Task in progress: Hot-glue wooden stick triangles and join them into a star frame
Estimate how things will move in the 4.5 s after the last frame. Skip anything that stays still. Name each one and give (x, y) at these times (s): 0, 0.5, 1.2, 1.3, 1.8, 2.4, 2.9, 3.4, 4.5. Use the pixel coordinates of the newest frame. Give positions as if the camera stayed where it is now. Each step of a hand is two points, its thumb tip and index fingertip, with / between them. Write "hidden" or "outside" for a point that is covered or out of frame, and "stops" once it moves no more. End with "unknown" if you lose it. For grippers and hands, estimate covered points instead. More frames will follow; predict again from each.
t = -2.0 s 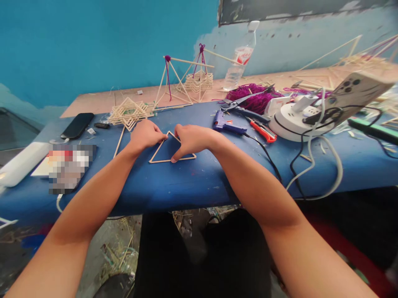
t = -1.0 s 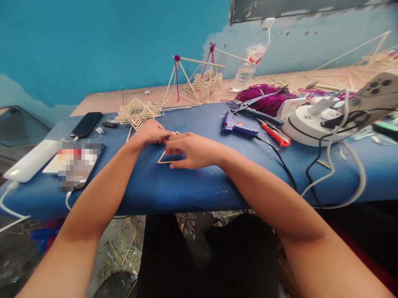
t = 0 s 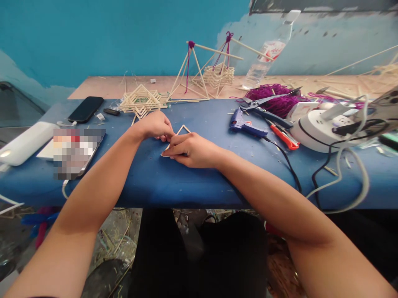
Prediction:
left hand: (172, 139)/(171, 139) (172, 139)/(171, 139) (172, 140)/(171, 139) (171, 140)/(171, 139) (170, 140)/(171, 139) (171, 139)/(172, 139) (167, 138)/(170, 140) (170, 140)/(171, 139) (181, 128)/(172, 133)
right hand: (172, 155)/(161, 159) (173, 155)/(162, 161) (171, 154)/(165, 159) (171, 154)/(164, 159) (171, 154)/(161, 157) (171, 154)/(164, 157) (171, 154)/(168, 153) (168, 146)/(176, 144) (201, 94)/(212, 97)

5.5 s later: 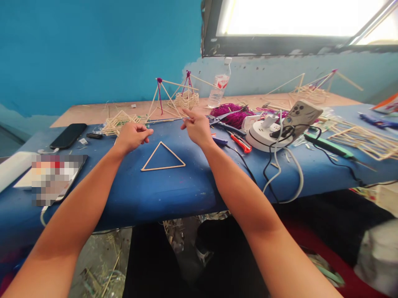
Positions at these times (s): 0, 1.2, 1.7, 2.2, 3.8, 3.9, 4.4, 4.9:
wooden stick triangle: (163, 159) (163, 159) (163, 159) (163, 159) (161, 158) (161, 157) (160, 146) (157, 114)
left hand: (154, 132)/(150, 138) outside/(259, 293) outside (149, 134)/(151, 140) (159, 147)/(153, 140) (159, 146)/(154, 138) (134, 110)/(136, 121) (129, 123)/(132, 121)

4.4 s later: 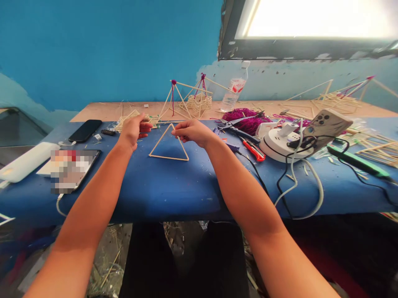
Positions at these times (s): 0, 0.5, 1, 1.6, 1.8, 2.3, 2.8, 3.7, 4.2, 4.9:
wooden stick triangle: (170, 147) (171, 115) (175, 100) (174, 102) (175, 102) (173, 103) (172, 105) (172, 104) (170, 104) (166, 108)
left hand: (147, 110)/(149, 121) (141, 122)/(144, 120) (164, 127)/(168, 126) (171, 125)/(166, 126) (170, 125)/(165, 127) (163, 122)/(160, 123) (161, 120)/(157, 121) (157, 120)/(154, 120) (154, 119)/(151, 119) (150, 116)/(147, 114)
right hand: (169, 135)/(175, 135) (180, 107)/(184, 111) (189, 99)/(192, 102) (190, 98)/(191, 101) (199, 94)/(198, 99) (197, 96)/(197, 99) (195, 99)/(197, 102) (191, 103)/(194, 105) (190, 103)/(187, 110) (183, 118)/(184, 121)

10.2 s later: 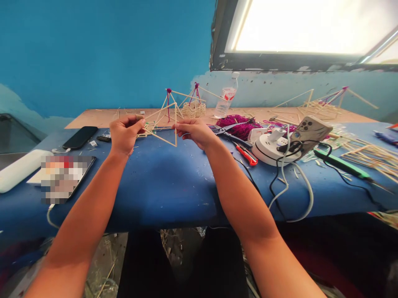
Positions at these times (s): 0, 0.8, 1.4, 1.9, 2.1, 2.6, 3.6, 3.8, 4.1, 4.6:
wooden stick triangle: (164, 124) (170, 138) (168, 147) (168, 149) (168, 151) (168, 145) (165, 145) stops
left hand: (148, 119)/(144, 120) (164, 135)/(162, 132) (165, 136)/(163, 136) (164, 136)/(162, 138) (165, 136)/(163, 138) (154, 120)/(153, 124) (164, 133)/(163, 139) (164, 133)/(163, 138) stops
right hand: (172, 126)/(173, 130) (171, 124)/(171, 127) (167, 128)/(166, 131) (167, 132)/(168, 133) (165, 132)/(168, 133) (168, 130)/(171, 131) (166, 130)/(172, 130) stops

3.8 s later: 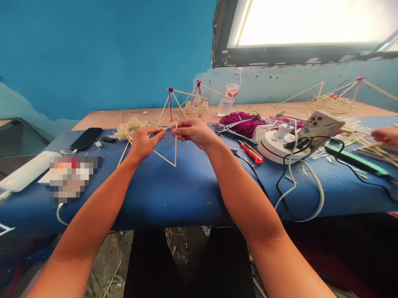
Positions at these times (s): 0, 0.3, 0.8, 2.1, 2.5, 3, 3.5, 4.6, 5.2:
wooden stick triangle: (167, 146) (167, 145) (165, 146) (163, 115) (161, 112) (155, 112) (156, 113) (154, 119) (156, 118)
left hand: (167, 133)/(166, 138) (166, 132)/(167, 134) (168, 133)/(168, 137) (167, 136)/(162, 135) (156, 125)/(150, 125) (161, 124)/(158, 126) (159, 124)/(157, 126) stops
right hand: (167, 133)/(174, 133) (165, 132)/(173, 132) (166, 132)/(170, 132) (179, 116)/(185, 117) (175, 122)/(180, 122) (166, 128)/(170, 127) (166, 130)/(170, 129) stops

